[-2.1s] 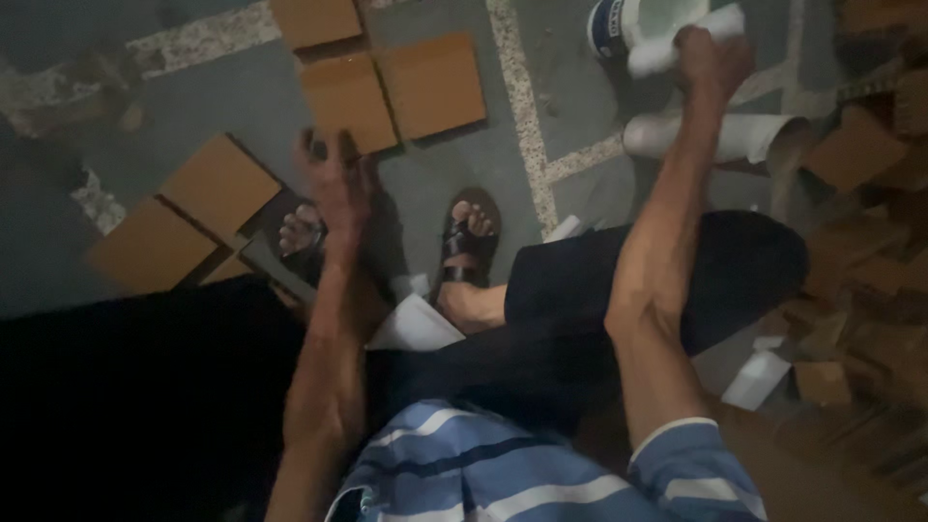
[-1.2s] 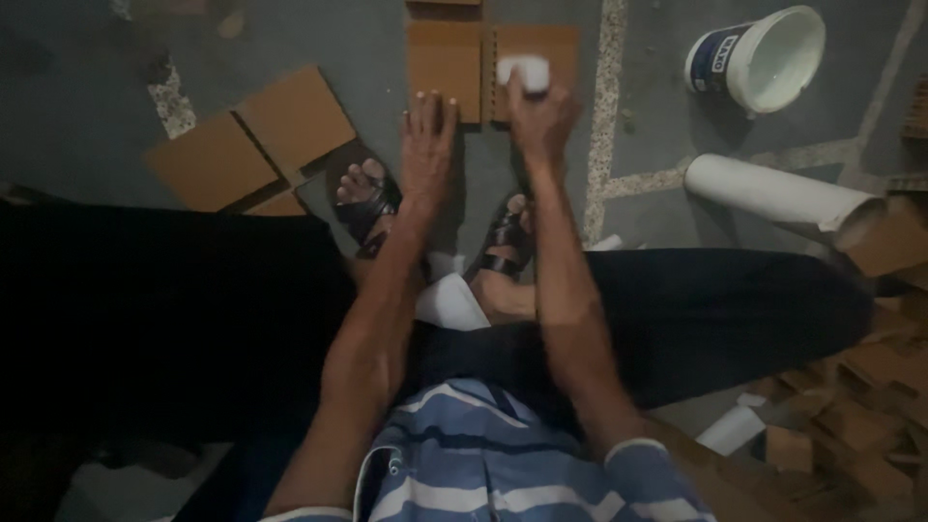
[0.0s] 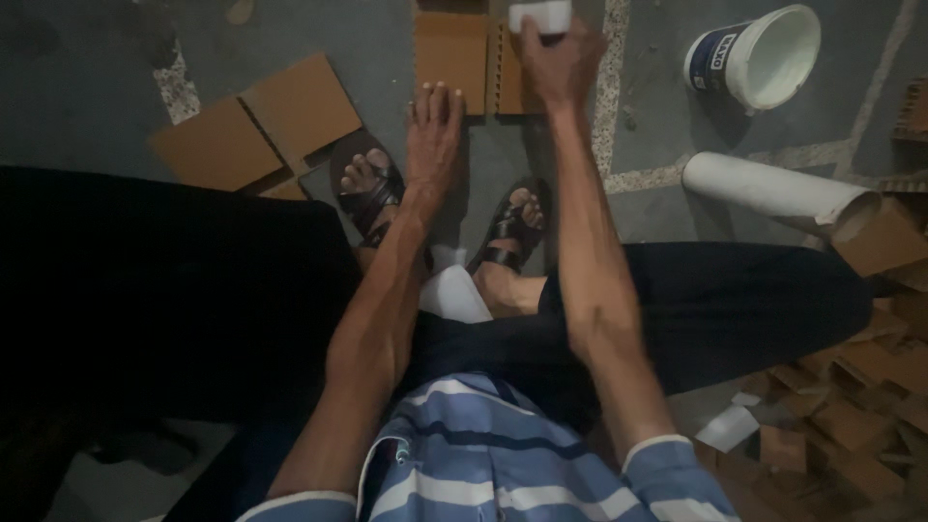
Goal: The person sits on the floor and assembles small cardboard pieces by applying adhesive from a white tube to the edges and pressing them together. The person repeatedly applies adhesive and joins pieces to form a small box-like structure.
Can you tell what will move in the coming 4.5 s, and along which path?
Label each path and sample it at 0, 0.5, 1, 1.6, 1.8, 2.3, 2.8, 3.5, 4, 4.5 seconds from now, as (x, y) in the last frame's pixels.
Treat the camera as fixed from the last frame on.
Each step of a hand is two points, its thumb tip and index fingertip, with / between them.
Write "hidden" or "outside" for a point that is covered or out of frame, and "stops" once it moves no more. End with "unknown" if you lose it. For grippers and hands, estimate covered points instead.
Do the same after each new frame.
white foam glue applicator: (539, 17) (523, 121) (529, 93) (575, 86) (612, 74) (618, 78) (841, 59) (861, 52) (735, 64) (548, 123)
three-panel honeycomb cardboard piece: (478, 52) (478, 52) (478, 52) (488, 17) outside outside stops
three-panel honeycomb cardboard piece: (262, 136) (262, 136) (262, 136) (262, 136) (262, 136) (269, 121) (296, 98) (477, 78) (487, 100) (478, 72)
left hand: (446, 141)/(454, 91) (449, 141)/(456, 86) (450, 136)/(454, 87) (433, 33)/(404, 23) outside (317, 81)/(282, 45) (304, 46)/(294, 34) outside (447, 56)/(419, 48) (429, 35)/(403, 28)
right hand: (530, 27)/(536, 32) (520, 115)/(528, 117) (525, 99)/(539, 94) (583, 81)/(575, 80) (618, 71)/(610, 62) (620, 74)/(620, 67) (831, 52)/(826, 58) (878, 45)/(858, 53) (768, 73)/(747, 69) (543, 124)/(555, 120)

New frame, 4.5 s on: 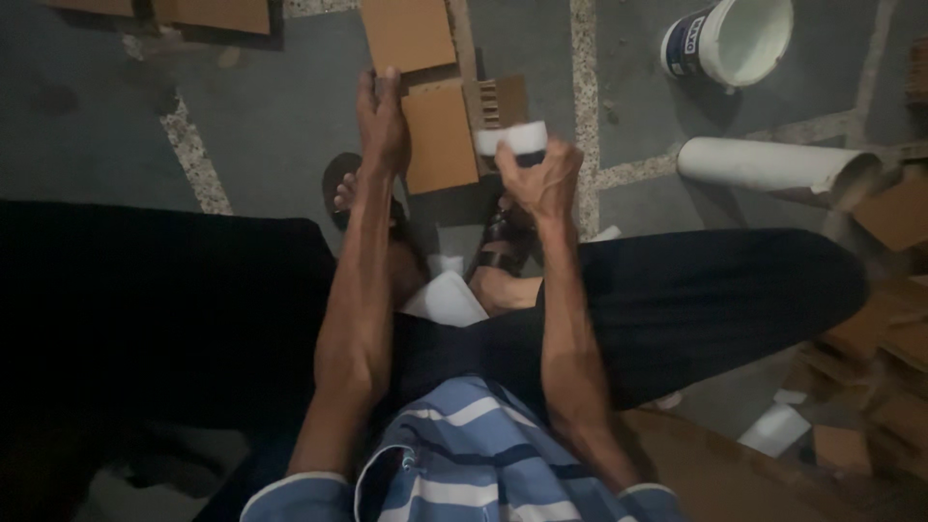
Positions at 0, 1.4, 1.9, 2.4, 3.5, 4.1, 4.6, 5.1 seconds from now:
white foam glue applicator: (510, 139) (526, 146) (528, 101) (536, 129) (781, 29) (811, 38) (662, 51) outside
three-panel honeycomb cardboard piece: (439, 99) (435, 92) (438, 93) (454, 87) (478, 86) (488, 91) stops
left hand: (391, 70)/(373, 65) (389, 61)/(405, 53) (393, 61)/(412, 56) (414, 60)/(425, 55) (437, 55)/(442, 41) (447, 54)/(445, 47) (457, 53)/(439, 27) (464, 59)/(446, 25)
right hand: (504, 141)/(518, 136) (524, 146)/(535, 128) (525, 109)/(536, 92) (533, 130)/(544, 112) (786, 30)/(820, 19) (835, 20)/(823, 38) (669, 52)/(671, 45) outside/(598, 1)

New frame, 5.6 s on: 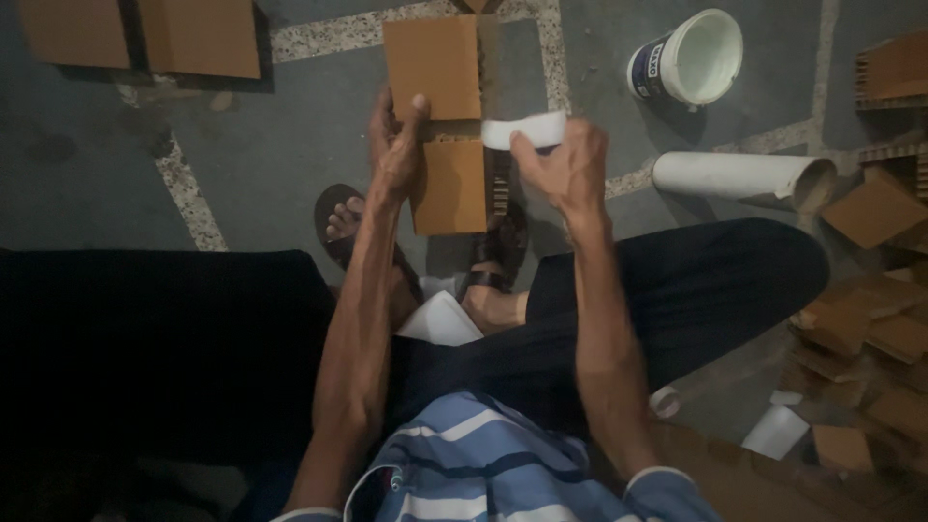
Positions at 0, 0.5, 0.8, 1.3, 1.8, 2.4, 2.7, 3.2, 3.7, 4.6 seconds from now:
white foam glue applicator: (523, 132) (549, 73) (567, 71) (569, 79) (540, 125) (523, 173) (584, 48) (524, 198) (661, 134) hidden
three-panel honeycomb cardboard piece: (447, 133) (456, 141) (461, 142) (463, 147) (456, 143) (444, 136) (451, 137) (447, 135) (426, 128) (407, 104)
left hand: (424, 102)/(415, 78) (434, 108)/(426, 78) (438, 110)/(432, 79) (442, 111)/(434, 80) (440, 110)/(433, 74) (422, 103)/(420, 72) (427, 104)/(426, 76) (419, 106)/(418, 76) (380, 93)/(393, 78) (331, 107)/(353, 79)
right hand: (518, 130)/(526, 119) (541, 77)/(549, 76) (557, 76)/(562, 82) (558, 82)/(561, 87) (540, 118)/(547, 116) (519, 175)/(527, 172) (569, 62)/(580, 65) (517, 203)/(528, 194) (650, 151)/(670, 157) (817, 47)/(819, 62)

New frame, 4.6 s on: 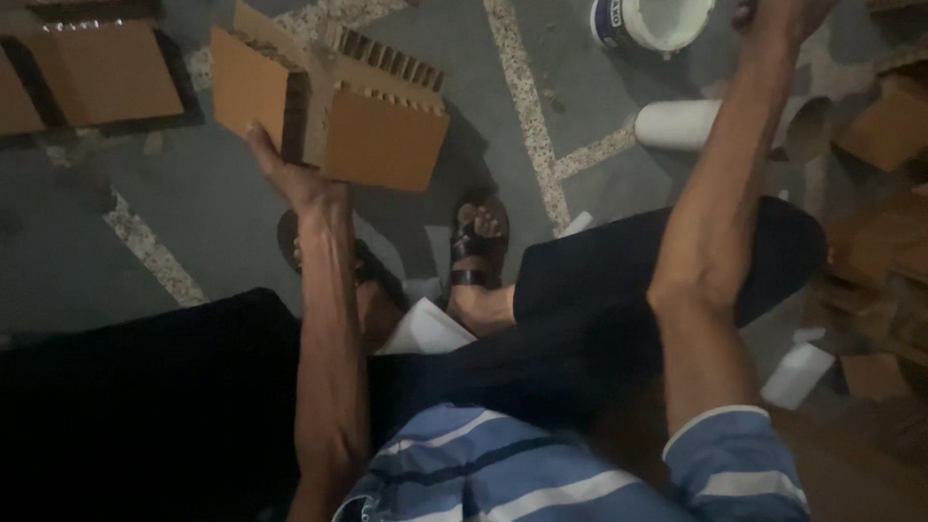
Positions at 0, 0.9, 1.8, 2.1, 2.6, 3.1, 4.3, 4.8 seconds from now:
white foam glue applicator: hidden (441, 106) (452, 9) (475, 130) (468, 135) outside (413, 112) (349, 88)
three-panel honeycomb cardboard piece: (331, 109) (368, 75) (369, 90) (365, 86) (366, 84) (367, 110) (385, 146) (375, 151)
left hand: (248, 128)/(271, 93) (348, 124)/(357, 97) (356, 131)/(367, 100) (343, 126)/(358, 99) (346, 121)/(355, 94) (308, 153)/(308, 131) (342, 152)/(309, 108) (348, 155)/(326, 115)
right hand: outside (430, 114)/(449, 95) (440, 30)/(483, 21) (466, 140)/(489, 126) (461, 150)/(478, 136) outside (409, 127)/(412, 100) (351, 99)/(346, 72)

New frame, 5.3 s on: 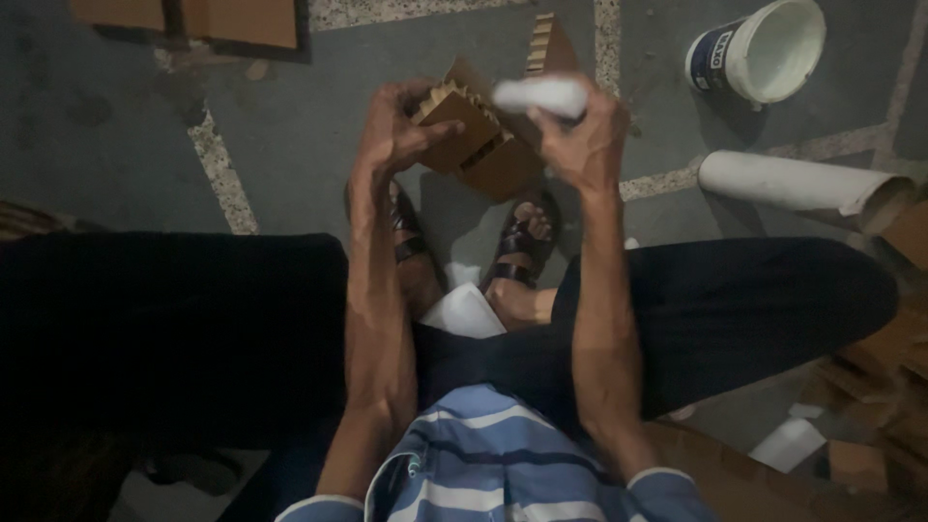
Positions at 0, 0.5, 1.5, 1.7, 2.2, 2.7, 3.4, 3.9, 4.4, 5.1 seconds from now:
white foam glue applicator: (541, 97) (548, 137) (590, 123) (562, 106) (686, 84) (814, 39) (791, 63) (560, 75) (571, 144) (575, 127)
three-panel honeycomb cardboard piece: (486, 128) (493, 126) (476, 104) (476, 104) (472, 99) (487, 86) (501, 86) (499, 105) stops
left hand: (455, 128)/(446, 93) (455, 130)/(447, 96) (427, 104)/(417, 86) (426, 107)/(418, 93) (414, 97)/(403, 92) (424, 103)/(408, 99) (455, 118)/(445, 114) (471, 125)/(472, 117) (458, 117)/(465, 111) (455, 119)/(459, 114)
right hand: (532, 107)/(542, 81) (550, 143)/(552, 123) (585, 133)/(599, 119) (554, 118)/(569, 96) (678, 85)/(707, 88) (804, 43)/(824, 53) (813, 45)/(793, 56) (549, 78)/(566, 82) (560, 150)/(569, 152) (566, 130)/(569, 140)

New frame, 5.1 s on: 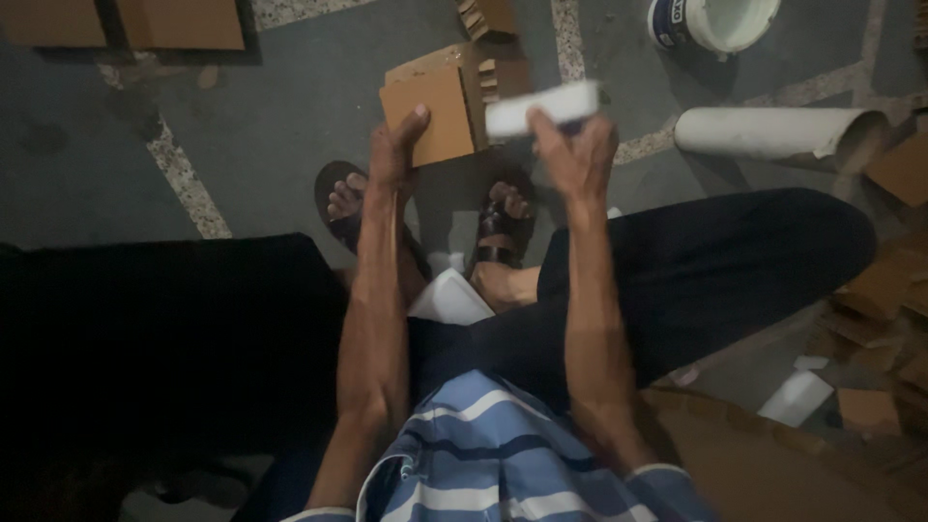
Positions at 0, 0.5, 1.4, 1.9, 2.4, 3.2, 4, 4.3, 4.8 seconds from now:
white foam glue applicator: (542, 110) (510, 152) outside (760, 10) (484, 112) (469, 116) (464, 85) (463, 84) (531, 108)
three-panel honeycomb cardboard piece: (458, 93) (457, 96) (455, 64) (464, 79) (450, 95) (437, 95) (442, 96) (439, 96) (449, 98)
left hand: (421, 115)/(426, 108) (422, 116)/(419, 109) (400, 114)/(379, 87) (414, 117)/(380, 92) (397, 122)/(367, 102) (404, 132)/(381, 127) (408, 135)/(384, 127) (407, 132)/(383, 127) (400, 126)/(374, 109)
right hand: (533, 115)/(538, 125) (509, 154)/(522, 151) outside (765, 7)/(751, 12) (472, 118)/(494, 112) (459, 118)/(474, 104) (457, 83)/(465, 78) (455, 89)/(468, 84) (524, 113)/(539, 109)

